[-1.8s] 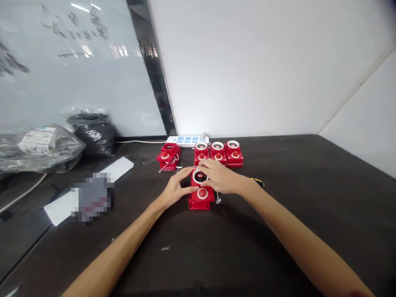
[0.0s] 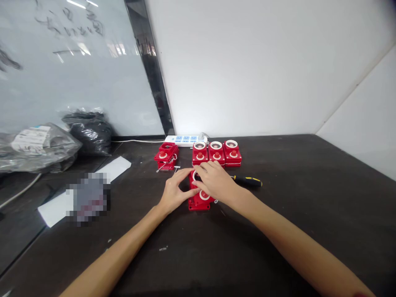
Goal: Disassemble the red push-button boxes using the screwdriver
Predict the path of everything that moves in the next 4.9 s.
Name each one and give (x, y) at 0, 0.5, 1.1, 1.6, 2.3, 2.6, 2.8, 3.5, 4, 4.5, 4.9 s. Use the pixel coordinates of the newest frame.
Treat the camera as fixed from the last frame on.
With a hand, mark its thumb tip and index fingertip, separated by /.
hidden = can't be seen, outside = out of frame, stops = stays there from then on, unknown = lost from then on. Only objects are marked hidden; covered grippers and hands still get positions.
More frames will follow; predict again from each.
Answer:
red box cover with push button: (203, 191) (200, 189) (200, 187) (201, 188) (195, 190) (192, 188) (191, 189) (187, 185) (186, 184) (192, 182) (200, 185)
white plastic ring: (199, 176) (197, 175) (197, 174) (198, 176) (193, 177) (191, 176) (190, 175) (184, 174) (182, 172) (186, 171) (197, 174)
left hand: (199, 188)/(195, 171) (195, 186)/(192, 168) (196, 187)/(193, 170) (197, 189)/(193, 171) (191, 190)/(190, 172) (187, 188)/(186, 171) (186, 189)/(185, 171) (181, 188)/(179, 169) (180, 187)/(178, 168) (186, 185)/(181, 168) (195, 186)/(191, 170)
right hand: (193, 182)/(194, 169) (193, 185)/(191, 167) (197, 182)/(188, 166) (201, 184)/(185, 173) (211, 181)/(194, 168) (206, 177)/(195, 171) (205, 171)/(199, 170) (218, 176)/(217, 180) (207, 168)/(205, 169) (221, 177)/(222, 180) (193, 184)/(192, 169)

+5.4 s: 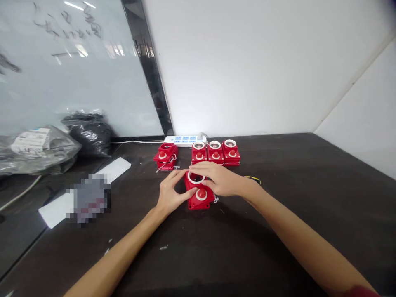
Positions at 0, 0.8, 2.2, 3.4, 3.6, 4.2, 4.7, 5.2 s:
red box cover with push button: (200, 187) (202, 188) (173, 187) (178, 193) stops
white plastic ring: (196, 177) (199, 175) (218, 184) (217, 184) (217, 183) (217, 183) (218, 183) (222, 176)
small metal hammer: (176, 168) (176, 168) (176, 168) (171, 176) (171, 177) (170, 175) (196, 199) (197, 202)
left hand: (194, 187)/(190, 172) (197, 188)/(192, 173) (170, 188)/(171, 168) (167, 185)/(163, 189) (166, 186)/(162, 190) (161, 177)/(159, 188) (191, 208)/(187, 217) (187, 181)/(189, 181)
right hand: (199, 183)/(187, 173) (194, 183)/(192, 168) (222, 183)/(216, 180) (222, 182)/(218, 179) (222, 182)/(218, 180) (224, 180)/(220, 178) (215, 191)/(213, 174) (218, 180)/(215, 171)

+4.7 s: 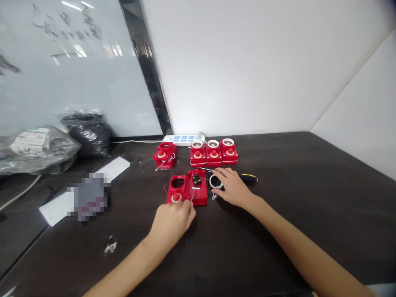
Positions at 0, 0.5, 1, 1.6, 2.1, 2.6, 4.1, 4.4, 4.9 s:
red box cover with push button: (178, 189) (179, 192) (172, 193) (168, 186) (173, 194) stops
white plastic ring: (216, 181) (220, 175) (200, 185) (199, 185) (198, 186) (197, 185) (196, 184) (193, 185) (192, 184)
left hand: (190, 205)/(186, 213) (186, 179)/(188, 179) (172, 192)/(179, 175) (181, 190)/(195, 187) (182, 184)/(191, 179) (199, 208)/(199, 174) (194, 191)/(197, 181) (191, 189)/(194, 181) (188, 187)/(192, 180)
right hand: (214, 189)/(211, 173) (216, 178)/(213, 170) (193, 192)/(194, 177) (203, 192)/(194, 184) (203, 192)/(196, 182) (211, 185)/(216, 180) (209, 181)/(213, 172) (207, 183)/(209, 178) (212, 182)/(211, 183)

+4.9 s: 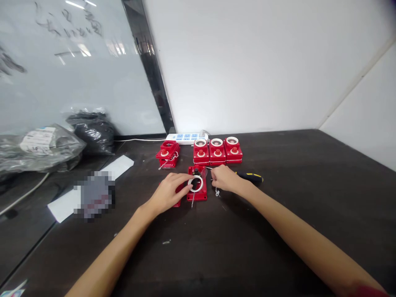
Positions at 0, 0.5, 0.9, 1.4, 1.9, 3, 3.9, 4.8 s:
red box cover with push button: (176, 192) (176, 192) (176, 192) (176, 192) (176, 192) (175, 190) (182, 172) (182, 176)
red box base: (197, 184) (197, 184) (197, 184) (197, 184) (197, 184) (197, 184) (182, 188) (188, 181)
small metal hammer: (193, 199) (193, 199) (193, 199) (193, 199) (193, 199) (193, 199) (173, 196) hidden
small white chain: (217, 191) (210, 189) (211, 193) (211, 193) (209, 194) (204, 175) hidden hidden
left hand: (191, 186)/(195, 179) (190, 186)/(196, 182) (189, 184)/(194, 181) (187, 184)/(192, 181) (188, 183)/(192, 181) (181, 185)/(173, 172) (190, 169)/(182, 157) (189, 187)/(183, 166)
right hand: (215, 181)/(214, 182) (205, 180)/(205, 180) (215, 181)/(214, 183) (217, 184)/(218, 182) (210, 194)/(210, 189) (208, 180)/(209, 183) (199, 190)/(192, 176) (217, 188)/(212, 185)

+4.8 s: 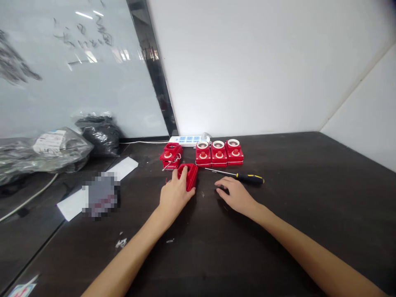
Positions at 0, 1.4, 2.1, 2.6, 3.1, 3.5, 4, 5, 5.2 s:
red box cover with push button: (186, 176) (184, 151) (178, 153) (178, 153) (182, 162) (183, 161) (182, 158) (182, 154) (181, 153)
red box base: (191, 181) (190, 160) (186, 164) (183, 167) (187, 171) (187, 169) (186, 166) (185, 163) (185, 163)
black and yellow screwdriver: (238, 176) (238, 176) (238, 176) (236, 181) (240, 186) stops
red push-button box with white ring: (204, 153) (204, 153) (202, 154) (204, 168) (196, 164) stops
left hand: (192, 187)/(186, 167) (193, 157)/(190, 143) (200, 152)/(206, 144) (200, 164)/(205, 160) (183, 178)/(187, 164) (181, 171)/(188, 163) (183, 168)/(186, 159) (184, 165)/(188, 158) (182, 160)/(184, 153)
right hand: (219, 189)/(214, 186) (226, 184)/(222, 183) (228, 182)/(223, 181) (238, 182)/(235, 182) (244, 187)/(241, 189) (230, 183)/(225, 183) (211, 198)/(208, 199) (198, 163)/(194, 164) (198, 161)/(193, 161)

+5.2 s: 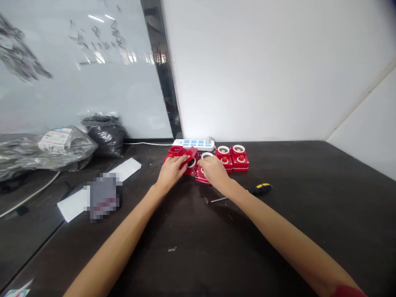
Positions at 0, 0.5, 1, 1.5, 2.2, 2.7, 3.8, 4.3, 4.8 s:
black and yellow screwdriver: (246, 193) (246, 193) (246, 193) (246, 193) (246, 193) (246, 193) (244, 196) (239, 190) (232, 181)
red push-button box with white ring: (204, 168) (204, 168) (204, 168) (207, 167) (208, 167) (209, 181) (204, 189) (202, 189) (200, 191)
left hand: (186, 164)/(189, 157) (183, 161)/(184, 154) (188, 170)/(195, 160) (193, 168)/(198, 155) (177, 163)/(176, 152) (186, 168)/(189, 165) (195, 198)/(200, 175) (199, 193)/(200, 177) (195, 193)/(199, 177)
right hand: (203, 165)/(197, 165) (197, 160)/(193, 159) (220, 175)/(216, 173) (212, 174)/(209, 166) (211, 166)/(206, 158) (209, 172)/(207, 172) (235, 199)/(234, 201) (234, 191)/(231, 195) (235, 184)/(231, 185)

